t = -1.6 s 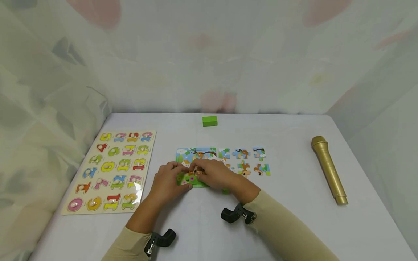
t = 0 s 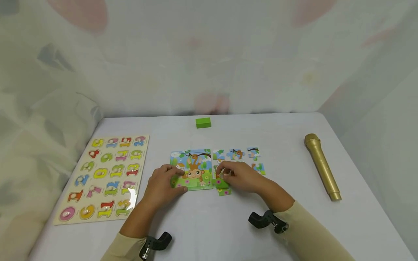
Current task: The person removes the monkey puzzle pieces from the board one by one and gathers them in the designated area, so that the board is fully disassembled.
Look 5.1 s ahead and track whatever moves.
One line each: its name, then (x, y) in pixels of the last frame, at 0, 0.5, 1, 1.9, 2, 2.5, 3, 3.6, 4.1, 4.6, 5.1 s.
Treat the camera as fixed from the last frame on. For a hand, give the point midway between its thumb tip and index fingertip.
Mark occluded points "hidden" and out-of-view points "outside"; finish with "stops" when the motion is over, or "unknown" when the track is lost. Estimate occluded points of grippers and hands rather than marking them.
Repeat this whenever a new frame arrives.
green jigsaw piece with pink flowers: (222, 182) (234, 184) (241, 186) (241, 189) stops
left hand: (180, 182) (180, 182) (180, 182) (180, 182) (180, 182) (181, 182) (187, 180) (194, 180) stops
right hand: (216, 176) (229, 179) (237, 182) (237, 189) (237, 189) (237, 184) (226, 177) (204, 172) (199, 174) stops

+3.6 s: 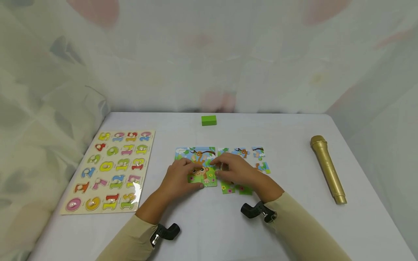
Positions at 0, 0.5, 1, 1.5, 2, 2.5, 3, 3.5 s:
green and orange corner jigsaw piece: (210, 178) (210, 178) (209, 177) (208, 176) (212, 176) (229, 177) (245, 179) (260, 182)
right hand: (209, 169) (204, 171) (203, 172) (203, 172) (209, 170) (226, 171) (242, 173) (258, 176)

